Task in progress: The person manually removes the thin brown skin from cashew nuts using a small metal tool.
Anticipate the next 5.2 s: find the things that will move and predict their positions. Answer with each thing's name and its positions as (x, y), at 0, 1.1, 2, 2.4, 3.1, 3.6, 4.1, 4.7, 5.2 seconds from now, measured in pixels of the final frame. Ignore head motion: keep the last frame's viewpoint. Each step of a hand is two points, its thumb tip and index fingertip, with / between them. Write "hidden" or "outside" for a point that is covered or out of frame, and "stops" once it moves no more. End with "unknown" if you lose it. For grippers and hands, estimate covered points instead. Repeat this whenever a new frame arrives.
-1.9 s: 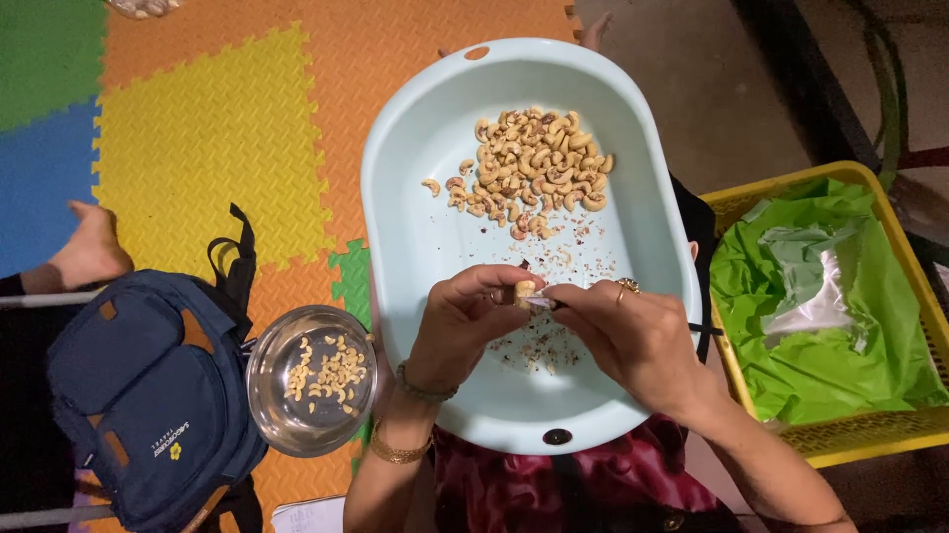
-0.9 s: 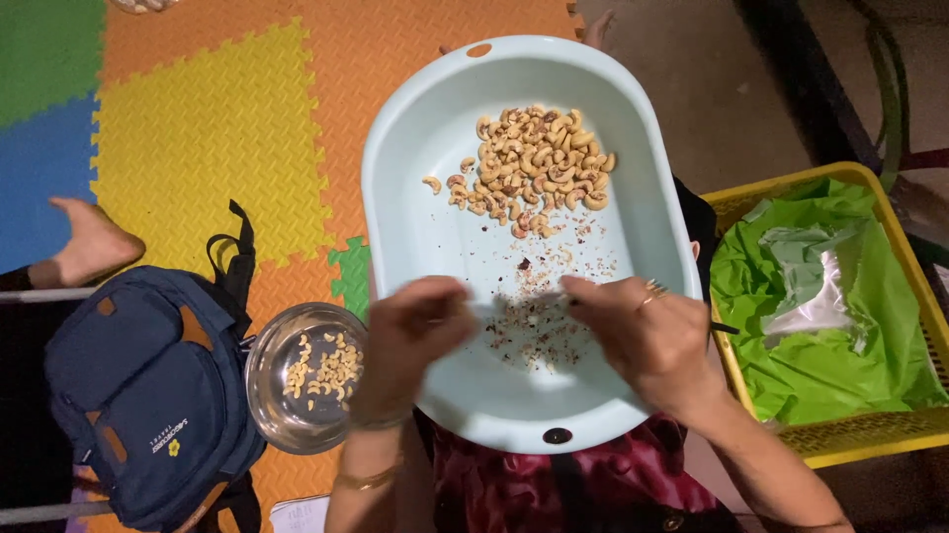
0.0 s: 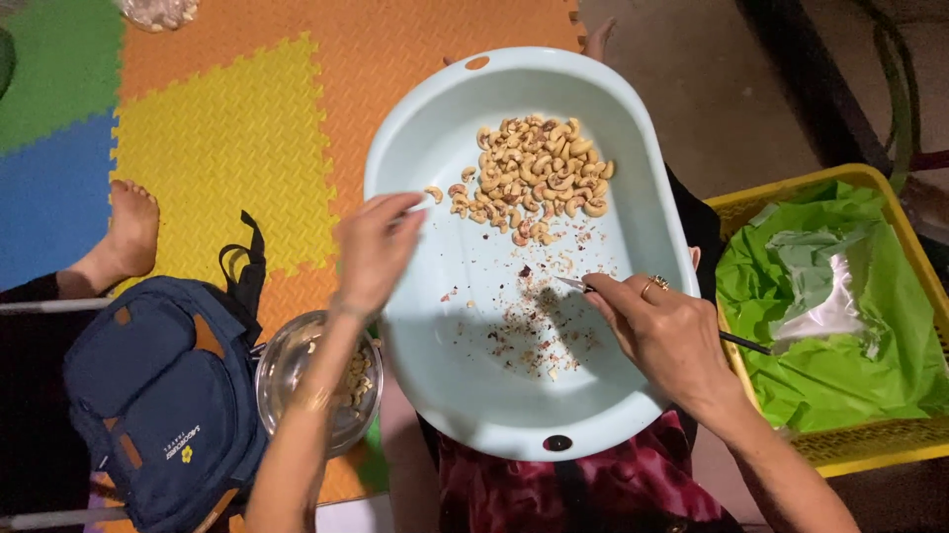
small black-handled metal knife: (590, 289) (596, 283) (582, 271) (593, 290) (616, 285) (582, 300) (579, 300) (573, 303) (573, 308)
cashew nut: hidden hidden (539, 269) (551, 303) (552, 298) (549, 292) (546, 292) (542, 285) (540, 285)
left hand: (420, 217)/(423, 198) (480, 174)/(477, 164) (535, 284)/(535, 260) (548, 329)/(553, 277) (546, 324)/(556, 280) (544, 320)/(554, 277) (544, 317)/(548, 273) (552, 314)/(540, 276) (546, 322)/(538, 277)
right hand: (598, 297)/(593, 287) (601, 292)/(596, 281) (574, 283)/(562, 262) (582, 299)/(560, 290) (601, 298)/(588, 285) (595, 311)/(577, 298) (587, 309)/(570, 298) (581, 312)/(564, 300) (580, 319)/(566, 306)

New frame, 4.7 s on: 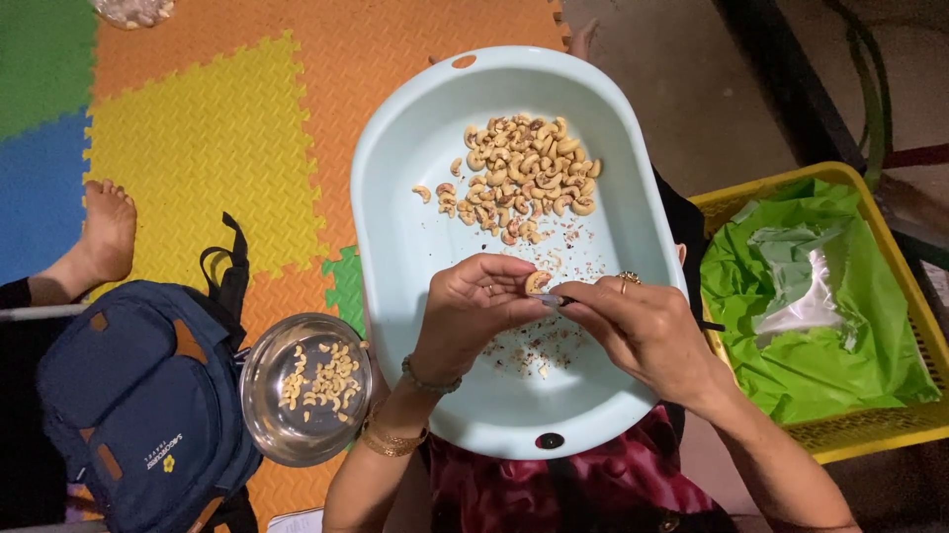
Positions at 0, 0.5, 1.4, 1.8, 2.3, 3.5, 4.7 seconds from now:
small black-handled metal knife: (566, 301) (566, 305) (567, 278) (572, 288) (568, 299) (562, 269) (556, 295)
left hand: (546, 312)/(533, 273) (540, 320)/(531, 275) (547, 321)/(533, 286) (541, 317)/(537, 292) (532, 305)/(533, 284) (536, 316)/(527, 299) (522, 304)/(516, 289)
right hand: (574, 309)/(557, 298) (574, 316)/(559, 303) (576, 289)/(564, 280) (566, 300)/(550, 286) (576, 308)/(561, 295) (567, 277)/(563, 267) (559, 299)/(551, 290)

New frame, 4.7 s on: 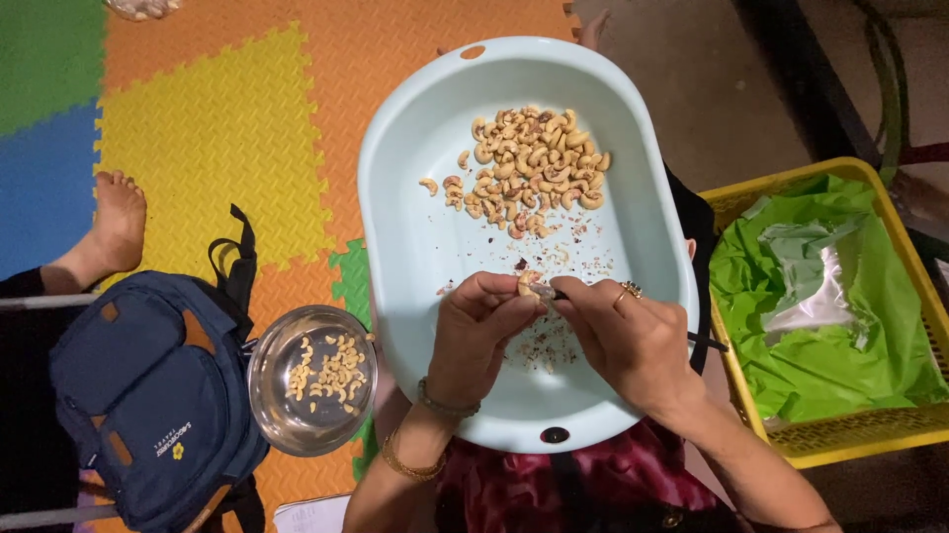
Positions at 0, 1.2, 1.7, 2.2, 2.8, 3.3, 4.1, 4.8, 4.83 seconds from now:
small black-handled metal knife: (560, 295) (585, 285) (586, 285) (577, 290) (570, 295) (567, 293) (564, 295) (564, 281) (563, 275)
cashew nut: (528, 284) (543, 292) (540, 294) (541, 284) (538, 280) (537, 281) (531, 278) (541, 291) (546, 291)
right hand: (564, 299)/(556, 290) (561, 301)/(548, 283) (564, 304)/(547, 292) (588, 301)/(565, 285) (578, 304)/(553, 289) (573, 300)/(554, 288) (571, 304)/(550, 294) (565, 289)/(554, 279) (566, 286)/(552, 278)

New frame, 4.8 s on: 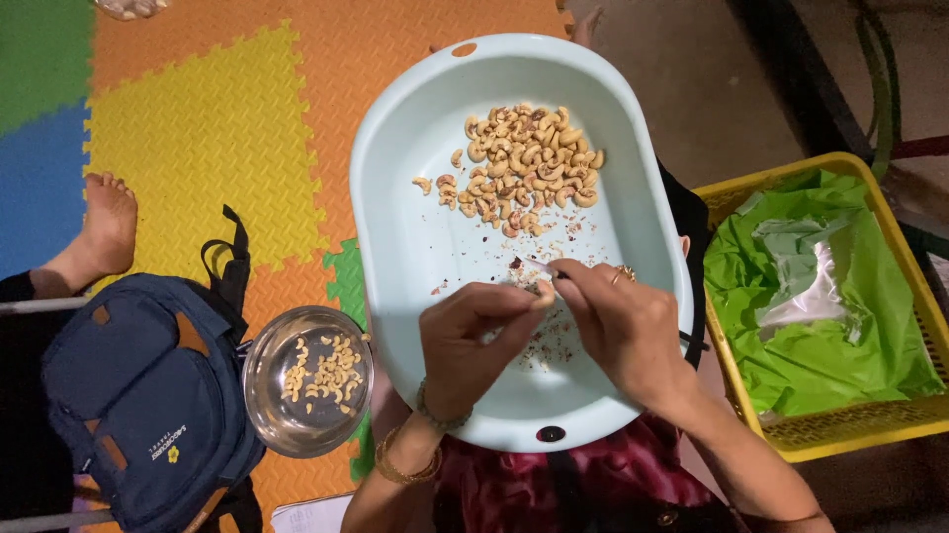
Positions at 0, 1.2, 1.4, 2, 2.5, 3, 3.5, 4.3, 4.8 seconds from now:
small black-handled metal knife: (559, 274) (562, 293) (562, 293) (559, 291) (565, 274) (557, 297) (550, 294) (572, 284) (560, 299)
cashew nut: (543, 290) (520, 277) (522, 278) (521, 280) (523, 290) (516, 281) (514, 284) (520, 286) (509, 278)
left hand: (528, 316)/(521, 303) (522, 297)/(512, 275) (529, 296)/(512, 275) (527, 294)/(505, 279) (528, 303)/(510, 287) (520, 293)/(488, 287) (518, 300)/(484, 297) (525, 301)/(514, 275) (508, 291)/(507, 262)
right hand: (563, 285)/(549, 277) (566, 298)/(553, 290) (568, 298)/(550, 293) (563, 295)/(553, 293) (567, 280)/(558, 271) (555, 302)/(539, 294) (551, 297)/(546, 294) (566, 292)/(549, 278) (565, 304)/(550, 295)

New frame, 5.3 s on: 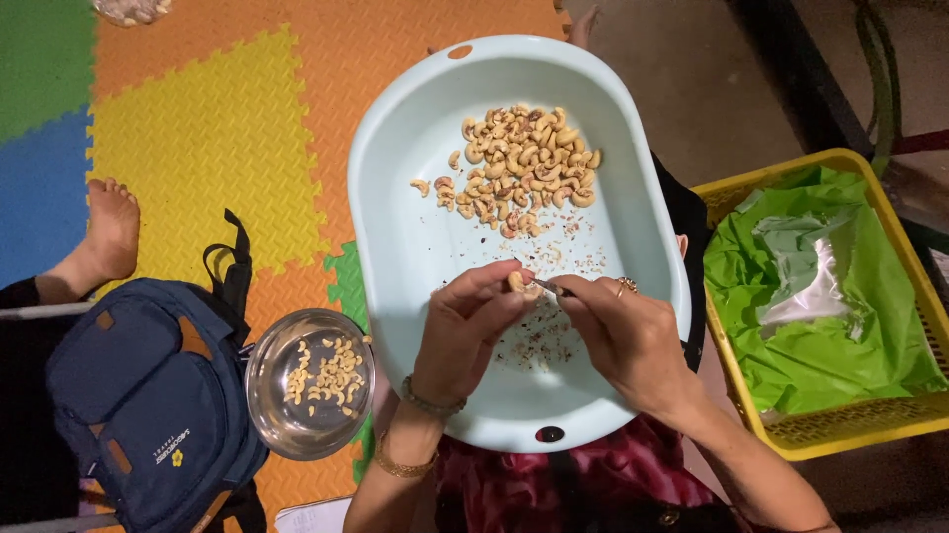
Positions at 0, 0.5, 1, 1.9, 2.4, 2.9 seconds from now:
left hand: (515, 300)/(515, 265) (531, 314)/(529, 274) (519, 308)/(519, 260) (523, 300)/(521, 253) (519, 306)/(520, 262) (516, 309)/(521, 264)
right hand: (568, 296)/(550, 288) (558, 308)/(543, 295) (579, 303)/(567, 288) (577, 307)/(566, 293) stops

